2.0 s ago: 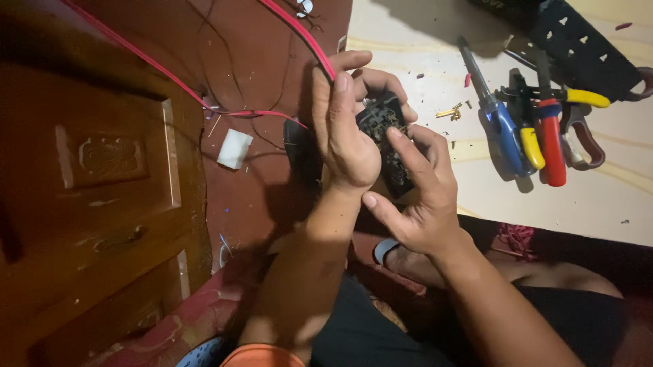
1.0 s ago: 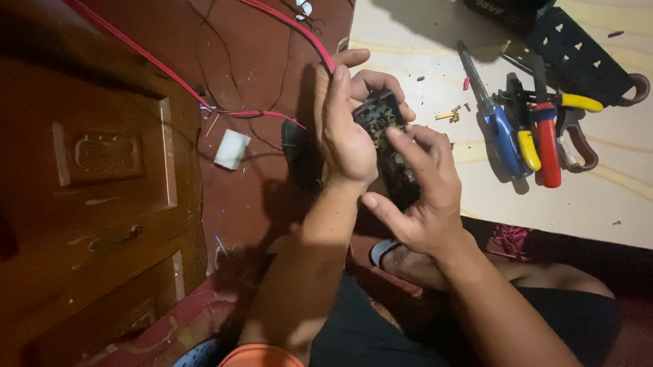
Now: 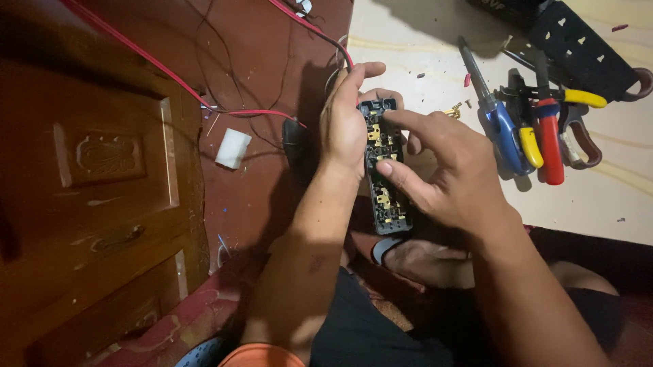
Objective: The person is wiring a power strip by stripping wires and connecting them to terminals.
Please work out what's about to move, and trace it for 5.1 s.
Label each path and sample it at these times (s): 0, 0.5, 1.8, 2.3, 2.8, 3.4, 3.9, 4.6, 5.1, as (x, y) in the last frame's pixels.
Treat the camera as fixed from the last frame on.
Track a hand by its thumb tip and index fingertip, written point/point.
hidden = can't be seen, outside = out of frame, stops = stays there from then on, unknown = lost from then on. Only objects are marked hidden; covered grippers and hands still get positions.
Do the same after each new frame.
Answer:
black power strip base with brass contacts: (386, 165) (382, 158) (381, 153) (376, 154) (364, 145) (370, 135) (384, 133) (397, 157) (397, 157)
red two-core cable: (329, 39) (316, 52) (321, 37) (318, 38) (290, 38) (285, 43) (287, 43) (347, 53) (374, 48)
red and blue pliers: (548, 116) (548, 116) (548, 116) (548, 116) (548, 116) (548, 116) (548, 116) (548, 116) (545, 98)
left hand: (356, 69)/(379, 66) (341, 68)/(368, 67) (337, 59)/(375, 48) (336, 63)/(372, 46) (301, 54)/(341, 35) (301, 57)/(332, 43) (306, 50)/(327, 31) (387, 79)/(399, 87) (420, 81)/(420, 71)
right hand: (380, 166)/(387, 116) (397, 170)/(412, 129) (397, 177)/(412, 163) (394, 175)/(410, 162) (421, 161)/(424, 155) (377, 187)/(404, 148) (385, 170)/(419, 151) (486, 128)/(496, 126) (527, 105)/(552, 87)

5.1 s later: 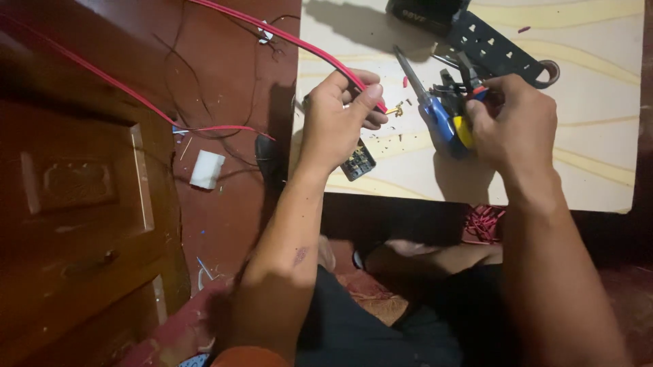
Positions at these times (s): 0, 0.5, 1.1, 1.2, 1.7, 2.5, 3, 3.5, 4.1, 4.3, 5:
red two-core cable: (335, 62) (339, 58) (330, 38) (324, 37) (337, 41) (334, 41) (338, 39) (337, 35) (333, 36) (329, 36) (359, 48)
yellow-handled wire stripper: (454, 102) (454, 102) (551, 52) (526, 57) (435, 66) (395, 121) (397, 119) (398, 118) (405, 131) (429, 121) (508, 79)
red and blue pliers: (477, 92) (531, 97) stops
left hand: (377, 88)/(377, 79) (375, 89)/(370, 67) (348, 63)/(366, 63) (342, 58)/(362, 60) (364, 67)/(383, 66) (351, 59)/(373, 67) (359, 63)/(378, 70) (360, 63)/(379, 69) (352, 61)/(378, 66) (346, 57)/(369, 60) (391, 103)/(393, 39)
right hand: (472, 103)/(490, 86) (515, 94)/(531, 82) (559, 85)/(543, 102) (545, 87)/(522, 116) (448, 100)/(417, 77) (396, 145)/(388, 113) (398, 141)/(389, 114) (398, 141)/(393, 114) (393, 150)/(392, 115) (418, 135)/(431, 91) (400, 112)/(406, 99)

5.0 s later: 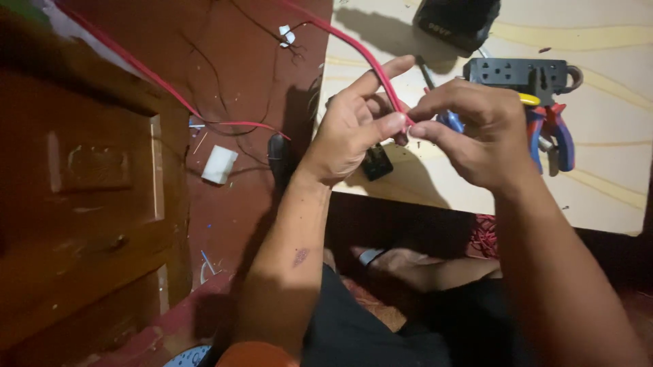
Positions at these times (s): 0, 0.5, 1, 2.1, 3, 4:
red two-core cable: (375, 66) (360, 86) (337, 80) (346, 98) (315, 62) (311, 81)
left hand: (403, 119)/(408, 59) (398, 109)/(415, 110) (372, 109)/(370, 116) (386, 141)/(384, 147) (329, 75)/(326, 72) (337, 99)/(329, 105)
right hand: (411, 128)/(417, 116) (422, 113)/(428, 114) (389, 109)/(385, 105) (410, 82)/(405, 92) (374, 103)/(374, 102) (371, 112)/(374, 121)

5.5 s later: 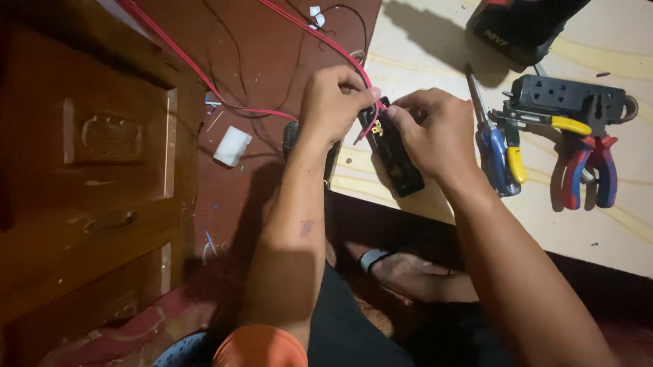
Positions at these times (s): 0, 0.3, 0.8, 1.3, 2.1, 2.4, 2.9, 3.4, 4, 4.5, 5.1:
red two-core cable: (354, 62) (362, 60) (361, 68) (360, 79) (338, 61) (322, 60) (334, 89) (352, 81) (344, 75) (328, 87) (338, 79)
yellow-handled wire stripper: (518, 125) (518, 125) (518, 125) (518, 125) (518, 125) (518, 125) (518, 125) (552, 126) (587, 114) (599, 69) (458, 121)
left hand: (376, 93)/(364, 93) (387, 94)/(381, 98) (392, 106)/(391, 108) (382, 123)/(380, 128) (398, 88)/(401, 85) (401, 86)/(405, 88) (432, 91)/(431, 85) (430, 86)/(431, 88) (426, 86)/(427, 90) (416, 85)/(424, 85) (427, 92)/(426, 95)
right hand: (392, 113)/(399, 109) (392, 98)/(397, 93) (410, 82)/(415, 87) (444, 49)/(453, 60) (423, 97)/(417, 85) (460, 70)/(464, 64) (527, 138)/(540, 130) (526, 149)/(538, 155) (564, 175)/(528, 171) (582, 154)/(540, 112) (449, 157)/(451, 92)

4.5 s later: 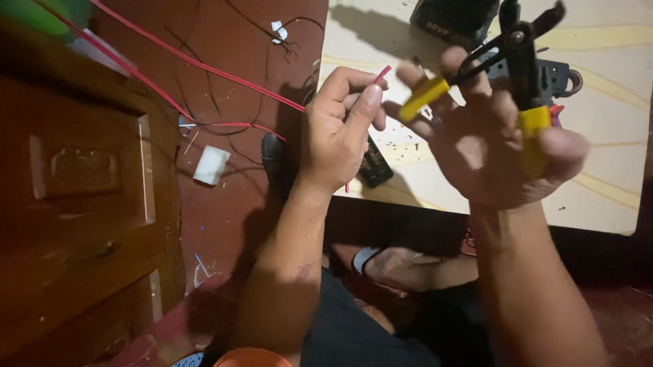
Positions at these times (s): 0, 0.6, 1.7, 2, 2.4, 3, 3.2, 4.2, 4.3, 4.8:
red two-core cable: (290, 103) (298, 95) (300, 96) (306, 92) (312, 90) (292, 114) (296, 106) (292, 112) (289, 110) (301, 104)
yellow-handled wire stripper: hidden (413, 123) (419, 122) (415, 121) (413, 130) (477, 123) (477, 117) (474, 109) (474, 108) (535, 121)
blue-handled screwdriver: (438, 92) (438, 92) (438, 92) (438, 92) (438, 92) (438, 92) (438, 92) (438, 92) (438, 92) (482, 107)
left hand: (374, 89)/(383, 88) (385, 96)/(386, 97) (387, 96)/(385, 107) (385, 98)/(385, 108) (409, 115)/(385, 110) (371, 117)/(378, 112) (371, 108)/(384, 98) (380, 105)/(376, 102) stops
right hand: (532, 139)/(485, 105) (419, 154)/(409, 92) (407, 131)/(410, 100) (403, 133)/(410, 103) (396, 153)/(397, 121) (446, 139)/(459, 109) (467, 135)/(487, 108) (452, 106)/(456, 102) (457, 122)/(469, 112) (456, 127)/(478, 119)

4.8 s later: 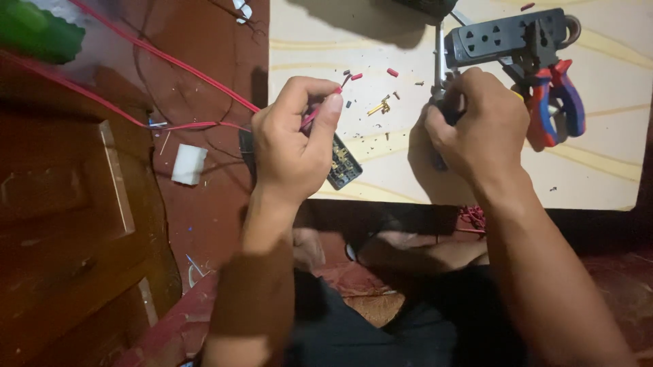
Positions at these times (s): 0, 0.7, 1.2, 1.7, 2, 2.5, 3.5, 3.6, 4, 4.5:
red two-core cable: (247, 104) (259, 89) (261, 91) (272, 86) (260, 96) (255, 99) (252, 98) (251, 99) (253, 108) (251, 99)
yellow-handled wire stripper: (513, 94) (504, 79) (474, 92) stops
left hand: (335, 94)/(330, 92) (334, 93)/(329, 91) (338, 99)/(333, 91) (351, 102)/(339, 96) (336, 99)/(331, 93) (334, 101)/(330, 97) (330, 101)/(335, 99) (330, 100)/(335, 95) (345, 110)/(343, 106) (333, 96)/(329, 93)
right hand: (432, 106)/(454, 96) (416, 90)/(422, 77) (390, 146)/(385, 132) (355, 96)/(358, 74) (338, 80)/(343, 78) (339, 91)/(342, 83) (352, 86)/(354, 84) (353, 85)/(351, 77) (342, 79)/(338, 76) (345, 86)/(355, 85)

